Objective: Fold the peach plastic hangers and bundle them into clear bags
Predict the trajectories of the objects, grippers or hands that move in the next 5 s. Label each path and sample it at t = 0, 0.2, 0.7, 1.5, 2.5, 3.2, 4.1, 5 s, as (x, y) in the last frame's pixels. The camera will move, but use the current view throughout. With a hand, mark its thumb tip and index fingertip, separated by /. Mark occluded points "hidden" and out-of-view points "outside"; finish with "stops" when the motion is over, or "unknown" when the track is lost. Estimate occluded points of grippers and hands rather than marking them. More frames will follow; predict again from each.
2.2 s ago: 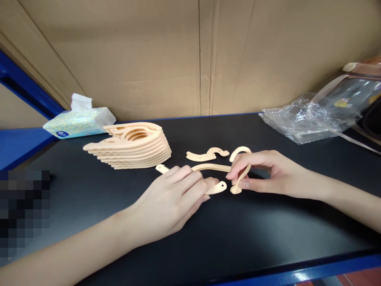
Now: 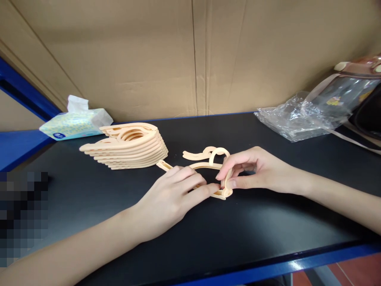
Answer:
peach hanger hook: (226, 160) (227, 159) (223, 156) (227, 151) (203, 157) (197, 152) (198, 158) (202, 161)
peach hanger arm: (193, 184) (193, 183) (192, 184) (191, 190) (175, 200) (169, 202) (164, 205) (164, 209)
peach hanger arm: (206, 165) (206, 165) (206, 165) (206, 165) (214, 170) (221, 181) (222, 180) (220, 186)
left hand: (203, 189)/(217, 188) (204, 189)/(218, 187) (203, 189)/(215, 182) (198, 189)/(213, 175) (206, 176)/(195, 187) (202, 176)/(195, 181) (200, 173)/(209, 176) (207, 184)/(213, 188)
right hand: (224, 190)/(217, 183) (223, 187)/(219, 180) (219, 182)/(220, 181) (220, 172)/(208, 166) (231, 166)/(221, 174) (220, 187)/(224, 179) (221, 186)/(217, 182) (220, 186)/(216, 180)

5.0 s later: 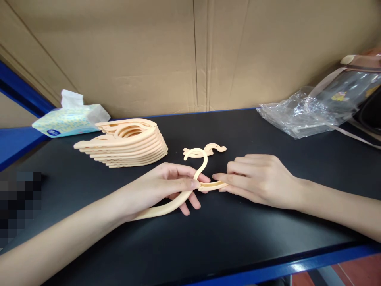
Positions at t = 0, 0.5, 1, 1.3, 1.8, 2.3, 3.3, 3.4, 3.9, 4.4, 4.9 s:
peach hanger hook: (204, 159) (202, 157) (203, 157) (203, 157) (202, 157) (210, 161) (211, 157) (211, 158) (217, 158) (217, 164) (222, 169)
peach hanger arm: (164, 209) (164, 211) (167, 206) (169, 203) (172, 201) (170, 198) (169, 192) (173, 193) (213, 199) (217, 198) (229, 192)
peach hanger arm: (223, 184) (223, 188) (224, 189) (224, 187) (226, 188) (229, 186) (220, 165) (220, 163) (225, 153) (223, 159) (226, 164)
left hand: (209, 182)/(215, 187) (208, 185)/(210, 192) (205, 183)/(213, 187) (205, 182)/(213, 185) (206, 185)/(209, 197) (206, 186)/(194, 203) (206, 196)/(200, 198) (208, 199)/(205, 194) (206, 204)/(212, 185) (206, 203)/(212, 188) (205, 194)/(209, 188)
right hand: (223, 185)/(217, 178) (221, 193)/(217, 182) (222, 194)/(213, 188) (220, 194)/(212, 192) (220, 195)/(208, 194) (221, 195)/(222, 190) (222, 183)/(211, 175) (223, 179)/(215, 177) (227, 165)/(238, 171) (227, 171)/(240, 171) (230, 168)/(231, 166)

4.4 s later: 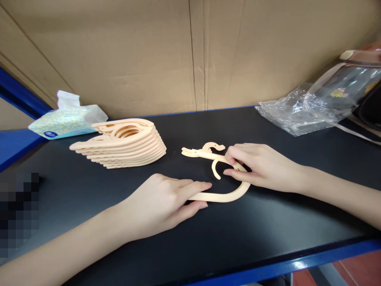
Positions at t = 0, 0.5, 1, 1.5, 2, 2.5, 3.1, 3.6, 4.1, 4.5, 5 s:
peach hanger hook: (215, 163) (220, 168) (223, 163) (225, 161) (227, 160) (226, 160) (227, 161) (226, 158) stops
peach hanger arm: (215, 197) (227, 191) (230, 185) (233, 180) (234, 178) (234, 178) (235, 178) (233, 174) stops
peach hanger arm: (221, 158) (224, 163) (227, 159) (228, 157) (229, 156) (229, 155) (229, 156) (228, 153) stops
small curved peach hanger clip: (204, 149) (204, 149) (204, 149) (204, 149) (203, 150) (199, 156) (201, 161) (199, 147) (212, 171) (207, 195) (202, 186)
left hand: (205, 203)/(211, 188) (203, 194)/(207, 188) (201, 187)/(206, 181) (195, 174)/(200, 162) (197, 179)/(197, 156) (186, 166)/(192, 162) (187, 168)/(185, 174) (185, 161)/(191, 159) (189, 171)/(195, 177) (215, 199)/(209, 195) (201, 189)/(196, 196)
right hand: (225, 170)/(238, 170) (229, 167)/(230, 164) (232, 159)/(231, 163) (237, 157)/(231, 159) (238, 155)/(232, 158) (237, 156)/(230, 158) (237, 156)/(230, 159) (236, 152)/(229, 153) (229, 185)/(223, 179) (224, 194)/(218, 194) (235, 183)/(220, 175)

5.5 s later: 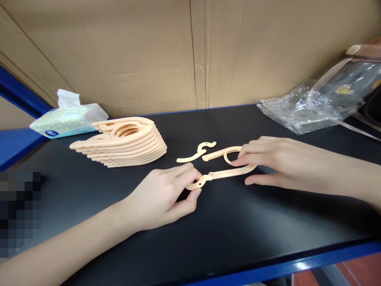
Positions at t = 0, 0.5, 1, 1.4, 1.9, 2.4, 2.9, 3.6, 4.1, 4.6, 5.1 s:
peach hanger hook: (225, 154) (224, 154) (220, 145) (217, 141) (216, 144) (218, 145) (219, 146) (220, 144) stops
peach hanger arm: (229, 171) (227, 169) (223, 170) (221, 178) stops
peach hanger arm: (228, 148) (227, 147) (227, 138) (224, 131) (223, 133) (225, 135) (225, 137) (226, 134) (226, 134) (227, 134) (229, 132)
small curved peach hanger clip: (198, 184) (196, 189) (193, 183) (190, 184) stops
left hand: (195, 187)/(197, 189) (191, 190)/(192, 197) (187, 188)/(190, 196) (184, 188)/(183, 195) (191, 187)/(188, 193) (205, 190)/(188, 190) (206, 191)/(188, 192) (205, 193)/(187, 195) (205, 190)/(185, 196) stops

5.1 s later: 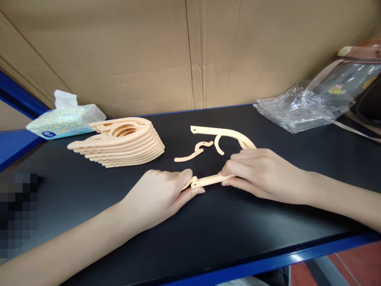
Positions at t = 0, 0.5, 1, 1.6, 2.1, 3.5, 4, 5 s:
peach hanger hook: (217, 141) (219, 139) (220, 139) (218, 141) (220, 140) (242, 129) (243, 128) (236, 128)
peach hanger arm: (218, 178) (219, 178) (219, 176) (218, 178) (220, 176) (229, 184) (229, 181) (223, 178)
peach hanger arm: (224, 131) (225, 130) (226, 129) (225, 133) (226, 133) (253, 127) (258, 127) (246, 127)
small curved peach hanger clip: (188, 184) (186, 183) (187, 183) (187, 184) (187, 184) (192, 196) (200, 164) (178, 160)
left hand: (204, 188)/(180, 195) (204, 187)/(180, 194) (203, 189)/(180, 193) (203, 187)/(181, 191) (204, 184)/(183, 186) (186, 193)/(186, 199) (187, 180)/(203, 179) (196, 189)/(197, 191)
right hand: (224, 180)/(226, 181) (225, 179)/(228, 180) (224, 177)/(227, 179) (225, 178)/(228, 181) (226, 177)/(229, 179) (232, 156)/(236, 157) (231, 156)/(233, 156) (244, 146)/(225, 150)

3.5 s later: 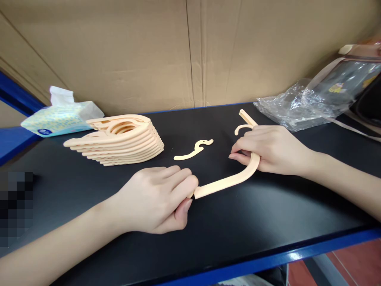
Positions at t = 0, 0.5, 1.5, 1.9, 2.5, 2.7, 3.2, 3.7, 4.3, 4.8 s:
peach hanger hook: (242, 126) (243, 125) (236, 125) (234, 131) (233, 132) (236, 132) (233, 136) (233, 132) (238, 136) (236, 148)
peach hanger arm: (229, 182) (228, 179) (222, 177) (215, 188) (216, 189) (220, 191) (219, 199) (211, 181) (207, 176) (204, 171)
peach hanger arm: (253, 125) (258, 125) (246, 125) (247, 127) (247, 129) (248, 129) (246, 132) (258, 137) (259, 153) (250, 155)
small curved peach hanger clip: (192, 194) (199, 162) (177, 158) (179, 156) (185, 161) (195, 171) (199, 189) (193, 176) (188, 162) (186, 160)
left hand: (185, 191)/(185, 197) (187, 178)/(203, 177) (195, 187)/(197, 189) (200, 196)/(185, 199) (197, 193)/(215, 175) (194, 194)/(220, 182) (203, 197)/(207, 166) (199, 185)/(205, 179) (194, 172)/(196, 173) (192, 171)/(196, 170)
right hand: (232, 154)/(236, 155) (231, 154)/(233, 154) (244, 144)/(225, 148) (241, 147)/(222, 153) (239, 150)/(223, 158) (239, 151)/(222, 161) (230, 159)/(222, 164) (238, 148)/(231, 158) (238, 145)/(233, 148) (231, 149)/(226, 149)

